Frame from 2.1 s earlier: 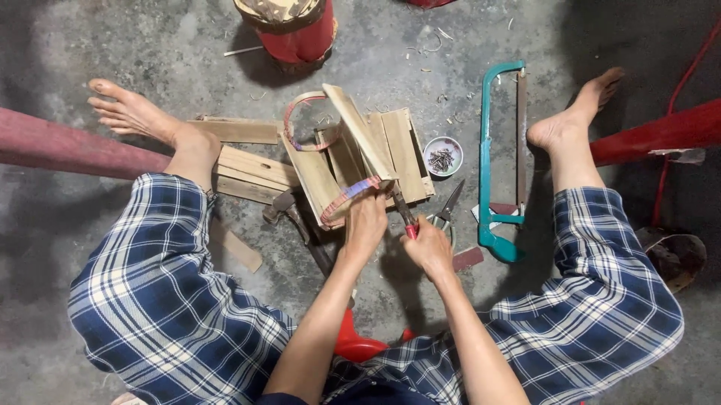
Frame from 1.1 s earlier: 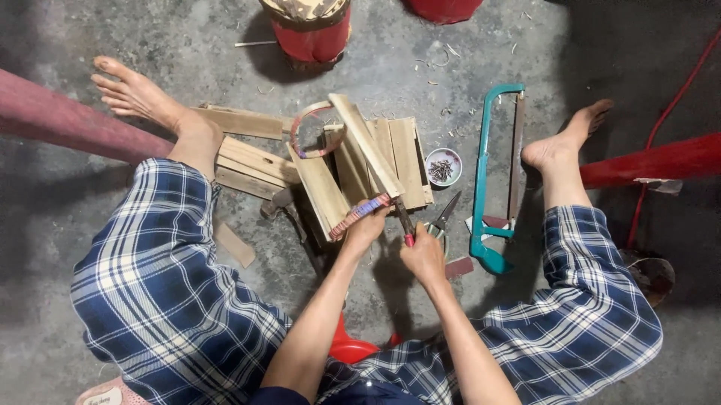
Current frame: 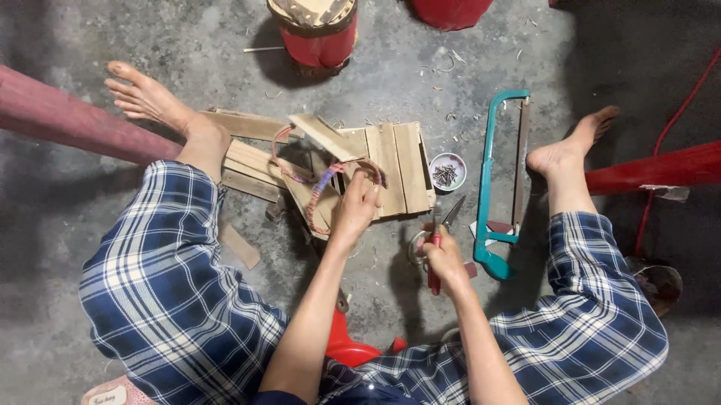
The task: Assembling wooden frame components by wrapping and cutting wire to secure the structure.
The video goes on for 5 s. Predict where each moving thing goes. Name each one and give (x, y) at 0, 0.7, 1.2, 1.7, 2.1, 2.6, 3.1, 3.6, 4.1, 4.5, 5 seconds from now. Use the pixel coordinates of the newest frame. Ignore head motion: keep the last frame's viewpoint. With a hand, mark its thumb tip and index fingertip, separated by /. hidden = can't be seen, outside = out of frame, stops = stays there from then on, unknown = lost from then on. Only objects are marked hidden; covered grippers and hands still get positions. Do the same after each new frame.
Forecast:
wooden slat frame with wrapped rings: (327, 172) (326, 172) (330, 174) (339, 164) (349, 161) (355, 162) (356, 161) (352, 158) stops
red-handled pliers: (436, 247) (394, 243) (411, 222) (400, 221) (402, 215) (404, 214) (407, 214) (407, 211) (409, 208) (406, 208) (399, 222)
left hand: (376, 188)/(377, 179) (369, 192)/(369, 180) (371, 190)/(366, 170) (372, 187)/(375, 165) (388, 184)/(389, 165) (392, 184)/(394, 163) (393, 184)/(395, 163) (386, 179)/(392, 156) (382, 180)/(391, 152) stops
right hand: (421, 249)/(420, 229) (388, 251)/(376, 232) (400, 244)/(396, 218) (388, 239)/(385, 222) (387, 240)/(393, 211) (392, 239)/(396, 210) (392, 236)/(395, 220) (400, 231)/(405, 223) (402, 232)/(411, 221) (399, 231)/(405, 224) (388, 235)/(383, 233)

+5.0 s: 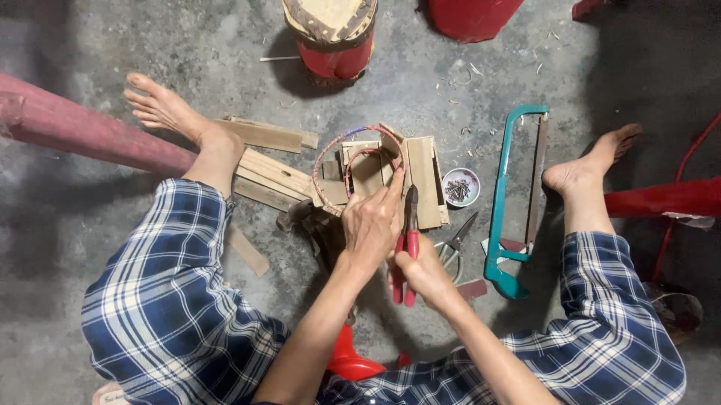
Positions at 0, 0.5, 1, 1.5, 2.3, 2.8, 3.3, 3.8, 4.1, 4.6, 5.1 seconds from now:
wooden slat frame with wrapped rings: (359, 172) (365, 173) (371, 174) (388, 190) (360, 174) (373, 161) (381, 161) (370, 147) (360, 144) (367, 148) (382, 172)
red-handled pliers: (409, 241) (411, 236) (415, 243) (433, 243) (435, 237) (445, 245) (423, 257) (415, 256) (412, 255) (415, 256) (424, 252)
left hand: (391, 196)/(400, 169) (403, 195)/(407, 175) (411, 197)/(413, 186) (398, 236)/(393, 245) (363, 190)/(388, 206) (394, 209)/(386, 188) (386, 219)/(398, 228) (380, 191)/(387, 191) (382, 187)/(379, 186) (387, 191)/(382, 191) (393, 232)/(389, 227)
right hand: (397, 255)/(393, 252) (398, 254)/(396, 248) (401, 254)/(393, 252) (420, 246)/(417, 236) (421, 238)/(423, 231) (427, 245)/(425, 235) (414, 269)/(413, 261) (408, 267)/(406, 256) (406, 267)/(402, 257) (410, 267)/(406, 259) (418, 266)/(418, 257)

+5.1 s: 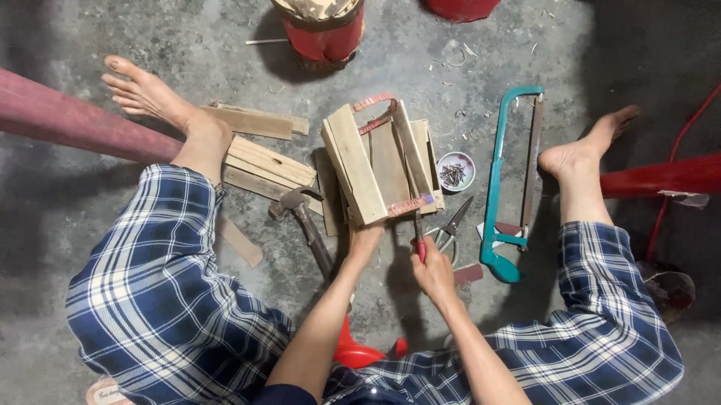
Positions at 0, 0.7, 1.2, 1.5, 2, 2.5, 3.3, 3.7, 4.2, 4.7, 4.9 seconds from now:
wooden slat frame with wrapped rings: (377, 160) (388, 177) (387, 180) (397, 184) (400, 176) (392, 159) (402, 144) (409, 142) (413, 142) stops
red-handled pliers: (420, 241) (415, 246) (413, 250) (412, 256) (412, 261) (427, 275) (442, 256) (439, 242) stops
left hand: (390, 221)/(385, 216) (396, 226)/(385, 219) (399, 232)/(391, 227) (393, 233)/(383, 228) (395, 228)/(388, 226) (401, 214)/(401, 215) (400, 210)/(400, 220) (401, 208)/(398, 226) (405, 212)/(405, 218) (402, 215)/(401, 212) (399, 215)/(400, 211)
right hand: (414, 256)/(414, 246) (409, 261)/(414, 254) (407, 262)/(414, 257) (408, 267)/(415, 262) (408, 273)/(412, 272) (414, 290)/(419, 282) (434, 274)/(435, 261) (446, 263)/(450, 236) (451, 258)/(455, 225) (450, 254)/(451, 222) (448, 246)/(449, 223)

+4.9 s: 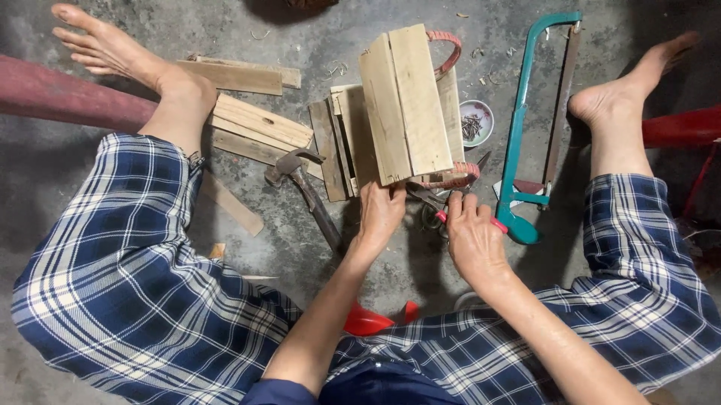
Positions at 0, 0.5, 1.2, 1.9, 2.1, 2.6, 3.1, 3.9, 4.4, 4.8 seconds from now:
wooden slat frame with wrapped rings: (417, 107) (409, 102) (394, 103) (397, 105) (397, 106) (373, 134) (330, 192) (313, 155) (341, 168) (347, 170)
red-handled pliers: (448, 210) (439, 213) (445, 219) (451, 201) (436, 192) (412, 203) (379, 262) (462, 292) (450, 266) (423, 268)
left hand: (402, 188)/(403, 184) (392, 182)/(395, 195) (380, 164)/(380, 178) (399, 164)/(408, 166) (404, 166)/(410, 168) (373, 179)/(375, 173) (355, 221)/(359, 219) (359, 191)/(368, 188) (375, 210)/(399, 216) (369, 180)/(395, 200)
right hand: (457, 220)/(458, 195) (448, 228)/(453, 215) (441, 235)/(438, 207) (428, 193)/(427, 179) (415, 187)/(419, 170) (393, 199)/(396, 175) (365, 243)/(367, 224) (447, 230)/(441, 217) (437, 220)/(433, 207) (415, 223)/(409, 229)

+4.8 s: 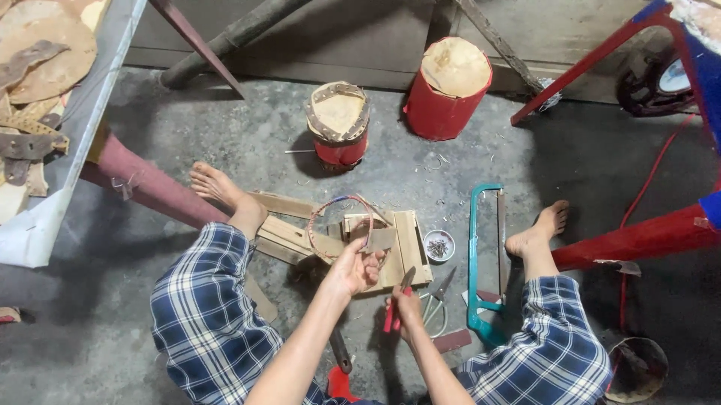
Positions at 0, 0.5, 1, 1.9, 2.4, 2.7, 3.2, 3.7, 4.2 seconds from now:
wooden slat frame with wrapped rings: (351, 231) (357, 236) (362, 236) (355, 225) (364, 221) (371, 220) (372, 227) (373, 226) (379, 239)
red-handled pliers: (398, 300) (404, 282) (401, 272) stops
metal scissors: (437, 299) (437, 299) (437, 299) (428, 289) (428, 299) (409, 286) (398, 283) (406, 275) (415, 279)
left hand: (365, 238)/(380, 252) (363, 246)/(374, 276) (384, 266)/(361, 275) (377, 243)/(380, 228) (385, 243)/(392, 226) (392, 239)/(395, 224) (400, 239)/(398, 222) (389, 227)/(395, 211) (401, 237)/(404, 217)
right hand: (398, 287)/(393, 292) (393, 295)/(403, 284) (394, 287)/(408, 276) (416, 314)/(434, 313) (427, 304)/(427, 312) (403, 307)/(409, 304) (408, 301)/(397, 316) (411, 284)/(409, 306) (417, 287)/(416, 310)

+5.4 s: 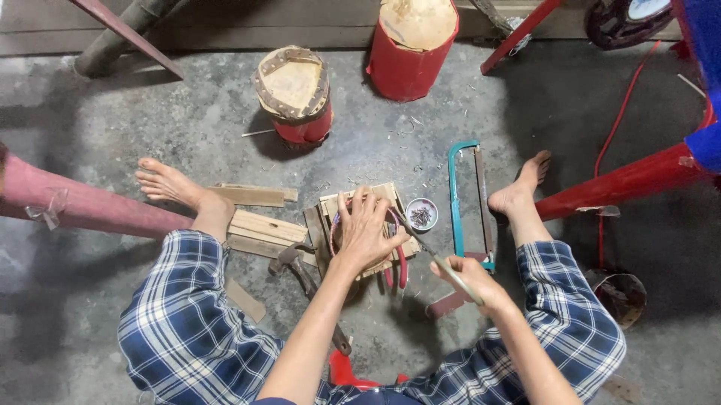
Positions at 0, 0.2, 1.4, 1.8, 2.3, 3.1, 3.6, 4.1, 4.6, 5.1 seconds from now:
red-handled pliers: (397, 263) (397, 263) (397, 263) (397, 263) (395, 260) (437, 256) (440, 252) (457, 247) stops
metal scissors: (439, 262) (442, 261) (430, 276) (451, 279) (435, 294) stops
left hand: (402, 234)/(388, 210) (399, 235)/(387, 211) (359, 202)/(371, 187) (361, 214)/(364, 189) (354, 208)/(367, 190) (406, 220)/(404, 220) (409, 230)/(404, 230) (419, 234)/(413, 227) stops
right hand: (432, 267)/(451, 280) (432, 270)/(455, 281) (423, 293)/(429, 302) (440, 284)/(452, 290) (388, 269)/(414, 247) (438, 274)/(434, 249) (453, 285)/(449, 239) (468, 281)/(460, 236) stops

